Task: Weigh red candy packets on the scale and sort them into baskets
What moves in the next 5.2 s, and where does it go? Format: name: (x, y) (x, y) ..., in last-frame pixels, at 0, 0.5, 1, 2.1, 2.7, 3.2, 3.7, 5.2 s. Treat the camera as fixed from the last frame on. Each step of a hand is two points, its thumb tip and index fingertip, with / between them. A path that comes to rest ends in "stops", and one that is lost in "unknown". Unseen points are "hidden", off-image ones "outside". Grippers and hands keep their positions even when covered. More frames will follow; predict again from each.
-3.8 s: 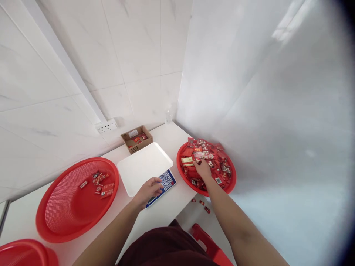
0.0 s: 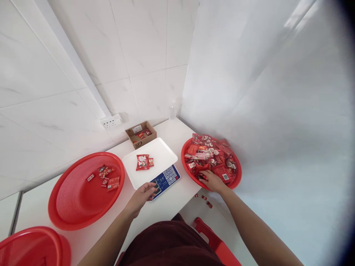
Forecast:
dark red candy packet: hidden hidden (165, 177) (147, 171) stops
small dark red candy packet: hidden hidden hidden (157, 179) (136, 163) hidden hidden (135, 170)
red packet with round logo: hidden hidden (173, 188) (170, 194) (171, 188) (163, 180) (165, 181) (156, 156)
left hand: (156, 187)/(156, 186) (158, 187)/(157, 186) (166, 178)/(165, 179) (162, 179)/(163, 175) (139, 164)/(139, 161) (146, 175)/(146, 166) (142, 176)/(143, 166) (139, 178)/(141, 178)
right hand: (200, 179)/(198, 173) (206, 171)/(202, 165) (165, 181)/(165, 175) (159, 186)/(160, 181) (165, 182)/(167, 177) (161, 179)/(162, 171) (164, 178)/(165, 173) (189, 171)/(189, 168)

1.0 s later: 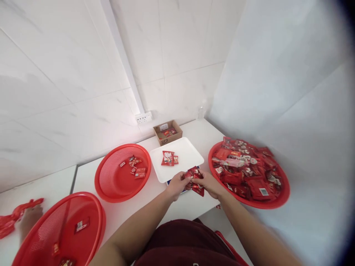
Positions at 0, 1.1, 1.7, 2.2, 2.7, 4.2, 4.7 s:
dark red candy packet: (191, 175) (172, 166) stops
small dark red candy packet: hidden (183, 176) (162, 157) hidden hidden (161, 163) (161, 163)
red packet with round logo: (198, 188) (194, 193) (195, 188) (187, 178) (190, 180) (181, 154) (181, 154)
left hand: (193, 176)/(191, 177) (187, 176)/(188, 173) (165, 159)/(165, 156) (171, 170)/(171, 162) (166, 170)/(167, 161) (165, 171)/(167, 171) (169, 195)/(169, 194)
right hand: (191, 178)/(191, 173) (185, 182)/(185, 178) (191, 180)/(192, 176) (186, 176)/(188, 169) (189, 177)/(190, 172) (217, 175)/(217, 172) (217, 172)/(221, 167)

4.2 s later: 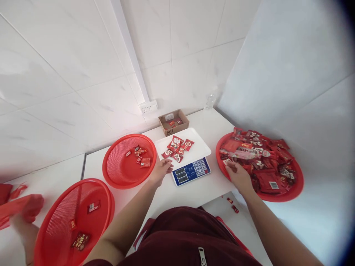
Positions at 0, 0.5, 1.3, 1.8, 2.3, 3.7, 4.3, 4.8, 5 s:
red plastic basket: (129, 161) (129, 161) (129, 161) (129, 161) (129, 161) (129, 161) (129, 161) (131, 166) (130, 175)
red plastic basket: (74, 223) (74, 223) (74, 223) (74, 223) (74, 223) (74, 223) (74, 223) (76, 228) (65, 207)
red packet with white label: hidden hidden hidden hidden hidden (248, 166) (193, 180) (199, 174) (200, 174)
left hand: (172, 161)/(173, 162) (175, 184)/(175, 183) (178, 185)/(178, 183) (183, 186)/(182, 183) (182, 187)/(182, 184) (188, 187)/(187, 184) (164, 174)/(162, 167) (114, 182)/(92, 182) (104, 185)/(93, 177)
right hand: (225, 167)/(225, 163) (225, 164)/(229, 158) (260, 158)/(260, 156) (242, 166)/(237, 158) (234, 161)/(231, 157) (245, 151)/(247, 157) (196, 173)/(195, 175) (203, 171)/(204, 171) (203, 171)/(204, 171)

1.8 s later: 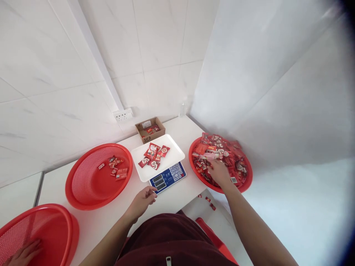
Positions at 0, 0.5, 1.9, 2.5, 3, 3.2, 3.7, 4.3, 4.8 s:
red plastic basket: (99, 176) (99, 176) (99, 176) (99, 176) (103, 180) (102, 192) outside stops
red plastic basket: (36, 239) (36, 239) (36, 239) (36, 239) outside outside (52, 186) (97, 172) (100, 172)
red packet with white label: hidden hidden (213, 166) (167, 186) (174, 180) (174, 179) (175, 184) (181, 166) (185, 161)
left hand: (157, 194)/(158, 191) (157, 196)/(157, 193) (162, 194)/(162, 192) (139, 184)/(137, 178) (81, 203)/(49, 208) (67, 209)/(51, 202) (47, 222)/(67, 200) (115, 177)/(122, 171) (139, 165)/(143, 158)
right hand: (209, 167)/(206, 160) (204, 163)/(201, 160) (210, 154)/(212, 158) (169, 179)/(169, 181) (176, 176)/(178, 176) (177, 176)/(178, 175) (178, 180)/(179, 180) (184, 164)/(186, 164) (189, 159)/(190, 159)

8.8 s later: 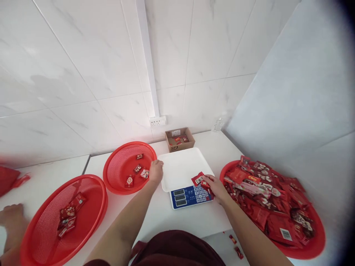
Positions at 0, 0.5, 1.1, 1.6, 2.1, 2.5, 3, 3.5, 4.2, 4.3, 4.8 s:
small red candy packet: (159, 170) (137, 168) stops
red packet with white label: (198, 180) (181, 182) (165, 180) (162, 188) (167, 192) (172, 192) (171, 192) (182, 199) (170, 192) (171, 194) (173, 196)
red and orange candy packet: hidden hidden hidden hidden hidden (237, 174) (196, 166) (184, 175) stops
left hand: (163, 166)/(167, 166) (190, 186)/(185, 181) (170, 179)/(167, 181) (167, 191)/(165, 192) (174, 201)/(172, 194) (177, 203)/(175, 193) (174, 193)/(174, 190) (189, 209)/(187, 197) (176, 198)/(173, 194) (176, 198)/(174, 195) (176, 196)/(176, 195)
right hand: (201, 176)/(201, 177) (182, 172)/(182, 178) (190, 165)/(189, 167) (193, 165)/(194, 164) (201, 169)/(199, 169) (239, 182)/(234, 172) (203, 166)/(202, 166) (187, 183)/(183, 186) (193, 167)/(196, 163) (189, 175)/(190, 171) (178, 199)/(178, 200)

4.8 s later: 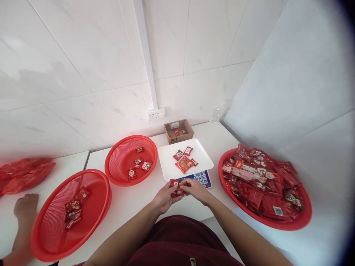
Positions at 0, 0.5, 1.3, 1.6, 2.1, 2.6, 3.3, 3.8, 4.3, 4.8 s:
red packet with white label: (175, 184) (173, 180) (185, 155) stops
small dark candy packet: hidden hidden hidden hidden hidden hidden hidden (238, 176) (199, 161) (187, 161)
left hand: (178, 184)/(178, 183) (176, 178)/(174, 179) (169, 178)/(167, 175) (164, 186)/(163, 184) (170, 190)/(170, 188) (171, 192)/(170, 190) (178, 190)/(176, 189) (177, 193)/(176, 191) (177, 194)/(176, 192) (173, 194)/(173, 192)
right hand: (180, 186)/(180, 187) (197, 164)/(196, 161) (221, 179)/(219, 176) (221, 180)/(219, 176) (206, 172)/(204, 167) (196, 166)/(195, 160) (234, 181)/(234, 183) (235, 177)/(235, 181) (201, 162)/(199, 164) (220, 170)/(217, 169)

